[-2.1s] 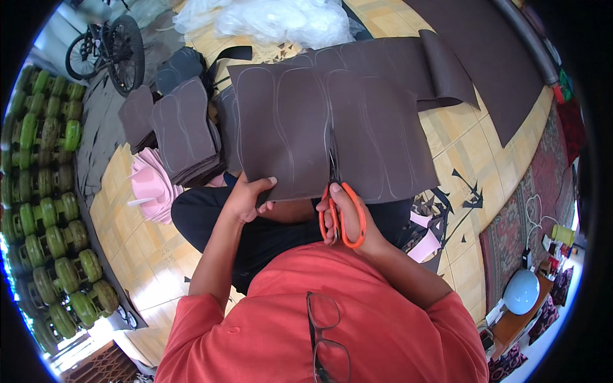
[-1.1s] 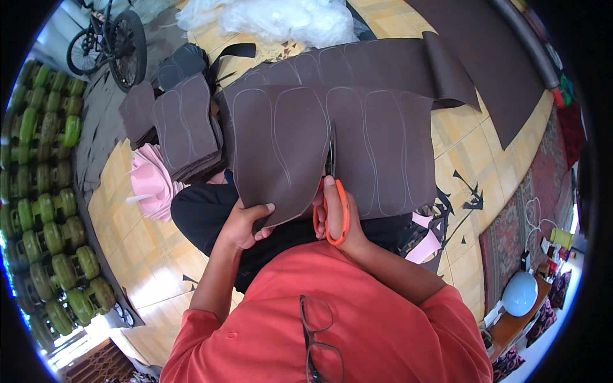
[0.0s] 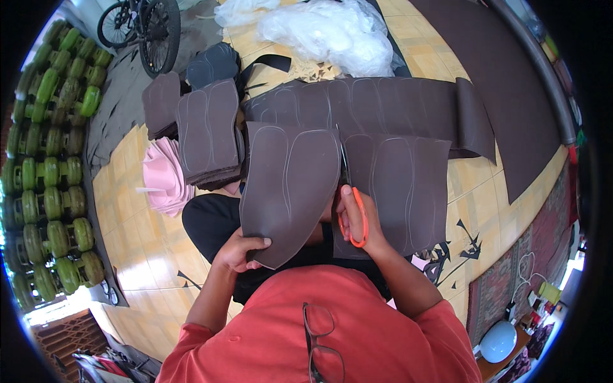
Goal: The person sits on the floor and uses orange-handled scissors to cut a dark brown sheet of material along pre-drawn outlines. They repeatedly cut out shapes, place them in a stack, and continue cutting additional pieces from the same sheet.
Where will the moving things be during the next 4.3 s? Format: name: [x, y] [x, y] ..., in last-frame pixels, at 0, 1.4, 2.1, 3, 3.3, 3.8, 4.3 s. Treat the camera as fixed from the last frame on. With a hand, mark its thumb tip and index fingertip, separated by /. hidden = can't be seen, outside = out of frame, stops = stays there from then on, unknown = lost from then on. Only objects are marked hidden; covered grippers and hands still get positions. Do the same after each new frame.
orange-handled scissors: [349, 191] [415, 200] [368, 234] [381, 246] [377, 247] [371, 242] [374, 233]
brown sheet with traced outlines: [395, 191] [390, 198] [316, 105] [356, 142] [350, 146] [352, 162] [364, 184]
brown cut panel with two outlines: [289, 190] [210, 130] stops
left hand: [268, 243]/[273, 230] [343, 214]/[345, 208] [284, 149]/[282, 131] [311, 172]/[309, 152] [306, 177]/[305, 156] [306, 193]/[305, 172] [316, 213]/[317, 193]
right hand: [347, 187]/[342, 212] [421, 201]/[401, 209] [360, 240]/[362, 240] [374, 252]/[370, 252] [376, 252]/[368, 261] [363, 243]/[364, 258] [362, 230]/[354, 238]

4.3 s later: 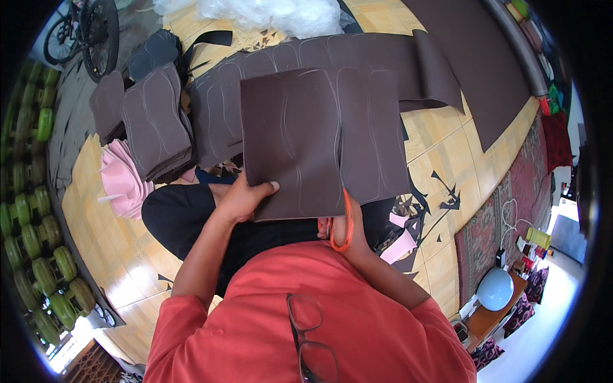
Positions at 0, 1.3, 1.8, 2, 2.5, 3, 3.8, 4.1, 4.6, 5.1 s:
orange-handled scissors: [343, 196] [344, 175] [346, 162] [348, 159] [393, 155] [430, 154] [401, 144] [254, 91] [218, 81] [177, 83]
brown sheet with traced outlines: [321, 142] [317, 143] [302, 150] [285, 160] [275, 139] [359, 132] [312, 113] [157, 100] [155, 124] [157, 127]
narrow brown cut panel: hidden hidden hidden [379, 134] [379, 134] [397, 162] hidden hidden hidden hidden
left hand: [276, 184]/[275, 163] [262, 200]/[265, 173] [257, 209]/[261, 182] [253, 212]/[259, 183] [265, 180]/[267, 159] [364, 164]/[354, 165] [305, 144]/[289, 122] [149, 121]/[145, 112] [125, 140]/[118, 139] [132, 126]/[132, 131]
right hand: [329, 194]/[322, 205] [338, 171]/[333, 194] [345, 157]/[334, 186] [348, 152]/[338, 184] [398, 153]/[376, 170] [414, 153]/[423, 158] [380, 150]/[385, 145] [230, 111]/[241, 106] [201, 88]/[214, 89] [174, 87]/[186, 81]

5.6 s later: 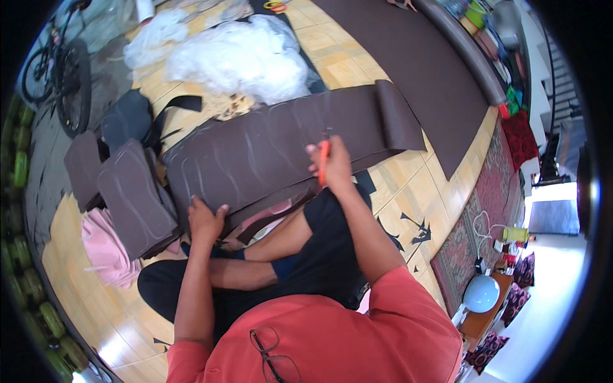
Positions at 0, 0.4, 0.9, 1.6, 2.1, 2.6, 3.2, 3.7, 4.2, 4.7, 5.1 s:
orange-handled scissors: [325, 153] [420, 158] [460, 111] [362, 122] [474, 143] [511, 176] [369, 301] [339, 290] [333, 288] [327, 285] [324, 284]
long brown strip with traced outlines: [263, 153] [308, 142] [284, 149] [281, 152] [304, 143] [356, 196] [359, 211] [349, 209] [338, 209] [330, 225] [325, 231]
long brown strip with curled end: [364, 120] [385, 125] [397, 122] [392, 151] stops
left hand: [222, 207]/[194, 198] [174, 202]/[167, 187] [122, 234]/[105, 212] [134, 243]/[120, 217] [160, 220]/[138, 199] [270, 242]/[261, 218] [279, 233]/[275, 213] [263, 230]/[259, 209] [255, 234]/[252, 212] [255, 250]/[250, 232] [256, 265]/[251, 242]
right hand: [310, 148]/[323, 149] [414, 148]/[412, 156] [451, 115]/[457, 117] [360, 131]/[367, 127] [468, 135]/[472, 132] [503, 176]/[507, 177] [369, 303]/[362, 312] [342, 290]/[327, 300] [331, 289]/[323, 301] [323, 286]/[317, 299] [321, 285]/[313, 298]

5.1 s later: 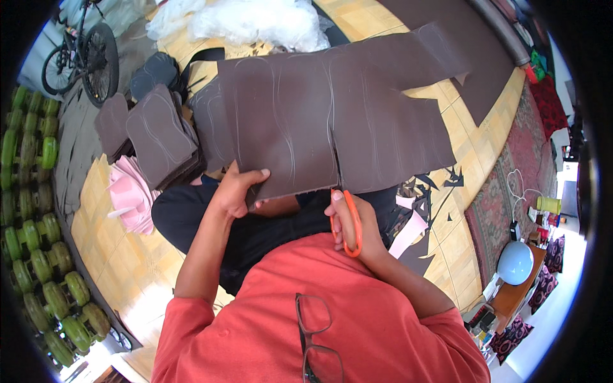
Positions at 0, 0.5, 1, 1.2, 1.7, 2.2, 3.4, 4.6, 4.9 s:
orange-handled scissors: [342, 195] [331, 184] [324, 175] [322, 173] [323, 160] [324, 146] [301, 142] [358, 179] [351, 192]
long brown strip with traced outlines: [335, 126] [335, 139] [326, 135] [325, 132] [320, 121] [348, 105] [344, 112] [346, 94] [335, 88]
brown cut panel with two outlines: hidden hidden hidden hidden hidden [260, 161] [153, 136] [159, 134] [159, 134]
left hand: [268, 173]/[266, 156] [267, 195]/[265, 181] [257, 207]/[258, 195] [256, 208]/[258, 198] [253, 209]/[254, 197] [249, 213]/[252, 200] [152, 170]/[146, 168] [283, 112]/[283, 105] [267, 93]/[266, 83]
right hand: [337, 193]/[330, 217] [326, 179]/[315, 203] [320, 167]/[310, 196] [320, 164]/[310, 193] [317, 153]/[316, 180] [317, 142]/[320, 167] [310, 133]/[299, 165] [362, 172]/[345, 198] [354, 184]/[341, 215]

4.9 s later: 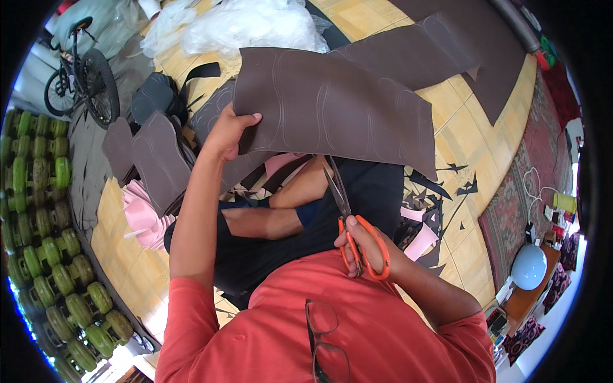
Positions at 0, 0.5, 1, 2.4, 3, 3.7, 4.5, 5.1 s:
orange-handled scissors: [351, 220] [337, 201] [336, 196] [326, 197] [331, 191] [319, 168] [368, 171] [394, 188]
long brown strip with traced outlines: [330, 107] [333, 120] [329, 131] [318, 166] [329, 151] [342, 133] [342, 133] [353, 105]
brown cut panel with two outlines: hidden hidden hidden hidden hidden [256, 203] [162, 160] [161, 161]
left hand: [261, 115]/[260, 102] [262, 132]/[260, 115] [262, 154]/[258, 135] [264, 223]/[261, 205] unknown
right hand: [353, 214]/[341, 242] [334, 196]/[324, 219] [330, 193]/[327, 216] [320, 191]/[314, 216] [324, 184]/[326, 210] [309, 165]/[323, 191] [380, 167]/[358, 196] [397, 188]/[379, 207]

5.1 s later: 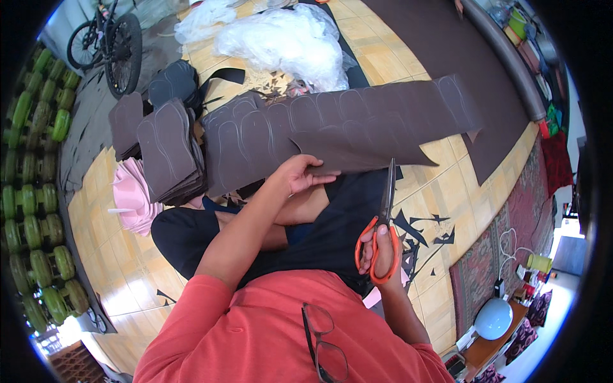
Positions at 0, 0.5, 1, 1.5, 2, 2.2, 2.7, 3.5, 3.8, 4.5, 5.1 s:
orange-handled scissors: [382, 225] [362, 228] [356, 241] [346, 245] [347, 247] [345, 239] [342, 239] [336, 238] [327, 235] [323, 228] [327, 214]
long brown strip with traced outlines: [362, 146] [345, 194] [340, 164] [350, 140] [353, 147] [354, 158] [346, 172] [331, 192] [331, 201] [328, 200] [324, 191]
left hand: [319, 153]/[328, 156] [263, 204]/[270, 184] [271, 181]/[273, 167] [273, 163]/[271, 149] [274, 168]/[272, 151] [274, 177]/[271, 158] [276, 191]/[275, 176] [265, 218]/[267, 195] [268, 229]/[268, 206] [257, 237]/[261, 218] [253, 237]/[256, 220]
right hand: [385, 225]/[365, 240] [358, 229]/[349, 241] [348, 245]/[346, 259] [340, 249]/[343, 260] [341, 249]/[343, 263] [339, 244]/[341, 256] [335, 236]/[332, 251] [340, 231]/[325, 256] [321, 229]/[307, 245] [326, 220]/[309, 243] [326, 206]/[316, 231]

